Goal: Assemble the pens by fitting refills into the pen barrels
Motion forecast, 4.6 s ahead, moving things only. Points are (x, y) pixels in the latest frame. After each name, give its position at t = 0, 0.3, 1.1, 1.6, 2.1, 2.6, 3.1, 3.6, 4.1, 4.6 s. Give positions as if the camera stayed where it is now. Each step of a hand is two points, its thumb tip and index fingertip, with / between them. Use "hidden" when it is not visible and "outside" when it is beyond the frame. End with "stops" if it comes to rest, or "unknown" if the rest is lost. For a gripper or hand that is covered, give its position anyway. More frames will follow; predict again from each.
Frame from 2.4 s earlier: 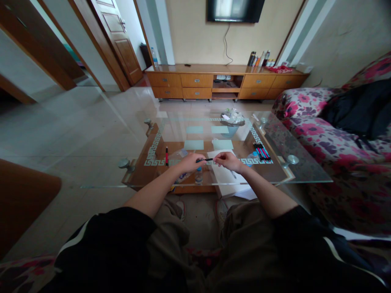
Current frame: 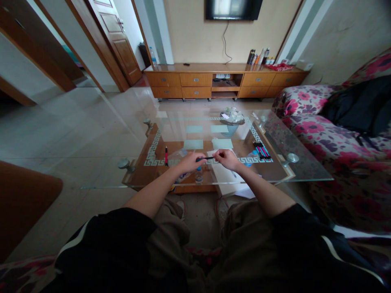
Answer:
black pen cap: (209, 158) (208, 158) (211, 156) (210, 158) (209, 159) (210, 158) (220, 149) (235, 148) stops
right hand: (213, 154)/(215, 160) (212, 157)/(214, 162) (215, 156)/(215, 158) (212, 158)/(213, 162) (212, 158)/(213, 163) (213, 159)/(212, 161) (221, 150)/(221, 150) (238, 149)/(237, 146) (237, 152)/(235, 149) (237, 153)/(236, 146)

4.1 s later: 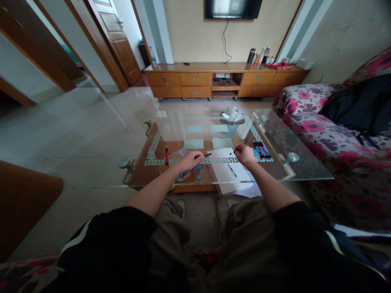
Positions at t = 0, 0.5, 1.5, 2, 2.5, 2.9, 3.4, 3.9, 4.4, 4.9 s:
black pen grip sleeve: (208, 155) (208, 154) (216, 148) (227, 145) (230, 144) (226, 150) (226, 154) hidden hidden hidden
right hand: (237, 151)/(235, 149) (237, 152)/(237, 146) (219, 148)/(220, 148) (224, 149)/(224, 143) (229, 148)/(228, 143) (225, 153)/(223, 147) (225, 158)/(223, 149) (216, 155)/(216, 151) (215, 152)/(216, 152) (212, 157)/(211, 154)

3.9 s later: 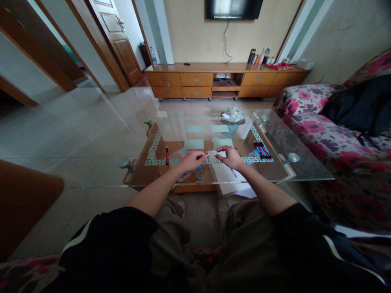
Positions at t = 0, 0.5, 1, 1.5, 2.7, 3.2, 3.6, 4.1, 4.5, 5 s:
blue and black pen barrel: (199, 157) (200, 158) (201, 155) (202, 158) (201, 164) (201, 162) (202, 157) (205, 155) (208, 150) (217, 147)
white pen refill: (208, 155) (210, 155) (212, 152) (215, 150) (217, 159) hidden hidden hidden hidden hidden
left hand: (206, 157)/(207, 160) (207, 158)/(207, 162) (210, 154)/(210, 160) (210, 157)/(212, 162) (207, 158)/(206, 159) (205, 158)/(206, 158) (204, 154)/(205, 154) (202, 156)/(205, 153) (201, 154)/(202, 152) (207, 158)/(208, 160)
right hand: (216, 156)/(216, 152) (216, 152)/(216, 153) (212, 157)/(212, 154) (215, 149)/(216, 149) (216, 158)/(218, 158) (221, 155)/(221, 155) (207, 157)/(207, 153) (209, 158)/(208, 158) (214, 150)/(213, 148) (222, 148)/(222, 146)

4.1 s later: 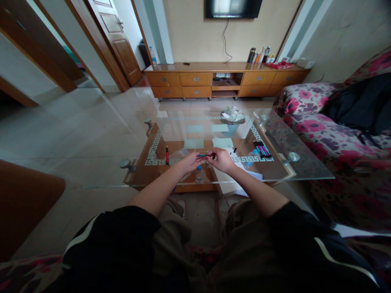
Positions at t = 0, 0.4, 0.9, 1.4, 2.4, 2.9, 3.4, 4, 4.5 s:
blue and black pen barrel: (205, 155) (208, 150) (217, 147) (209, 155) (207, 156) (207, 156) (207, 159) (210, 146) (207, 148)
left hand: (202, 156)/(205, 153) (201, 153)/(202, 151) (207, 158)/(208, 159) (206, 158)/(207, 158) (197, 154)/(201, 153) (202, 156)/(207, 154) (209, 163)/(210, 155) (214, 158)/(216, 143) (207, 146)/(208, 143)
right hand: (208, 158)/(208, 157) (214, 150)/(212, 148) (222, 148)/(221, 145) (213, 161)/(211, 160) (239, 146)/(237, 144) (230, 150)/(226, 148) (227, 152)/(224, 150) (226, 152)/(222, 150) (224, 154)/(221, 152)

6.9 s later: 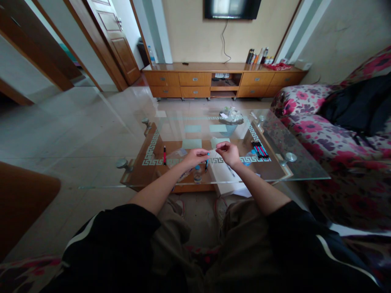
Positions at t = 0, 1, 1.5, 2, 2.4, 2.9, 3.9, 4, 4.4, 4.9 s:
blue and black pen barrel: (207, 160) (207, 159) (207, 159) (203, 153) (198, 147) (199, 148) (199, 148) (199, 148) (203, 152) (203, 160)
white pen refill: hidden hidden hidden hidden hidden hidden (215, 155) (216, 154) (216, 148) (219, 145)
left hand: (211, 157)/(211, 154) (212, 159)/(211, 157) (211, 155)/(210, 153) (205, 149)/(204, 145) (198, 143)/(195, 139) (200, 144)/(196, 140) (199, 144)/(195, 138) (199, 144)/(195, 138) (205, 149)/(203, 145) (211, 155)/(212, 153)
right hand: (216, 150)/(217, 147) (211, 153)/(211, 151) (211, 151)/(210, 150) (217, 148)/(214, 146) (216, 157)/(216, 157) (214, 160)/(217, 161) (216, 163)/(221, 160) (215, 160)/(220, 159) (215, 152)/(216, 151) (217, 145)/(219, 145)

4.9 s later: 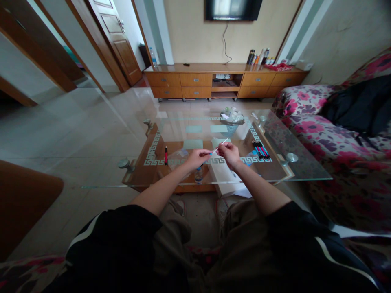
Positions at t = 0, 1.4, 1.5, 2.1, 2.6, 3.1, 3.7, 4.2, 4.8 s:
white pen refill: (220, 146) (215, 149) (215, 149) (215, 149) (214, 148) (213, 149) (209, 145) stops
left hand: (212, 156)/(214, 154) (211, 157)/(211, 160) (211, 158)/(212, 160) (210, 158)/(212, 159) (216, 162)/(214, 162) (215, 163)/(214, 152) (213, 159)/(213, 149) (213, 159)/(212, 151) (213, 159)/(213, 152)
right hand: (218, 145)/(221, 146) (215, 147)/(216, 150) (215, 147)/(215, 150) (215, 147)/(215, 150) (213, 149)/(214, 153) (211, 151)/(212, 154) (220, 146)/(218, 149) (220, 158)/(221, 156) (220, 160)/(221, 158)

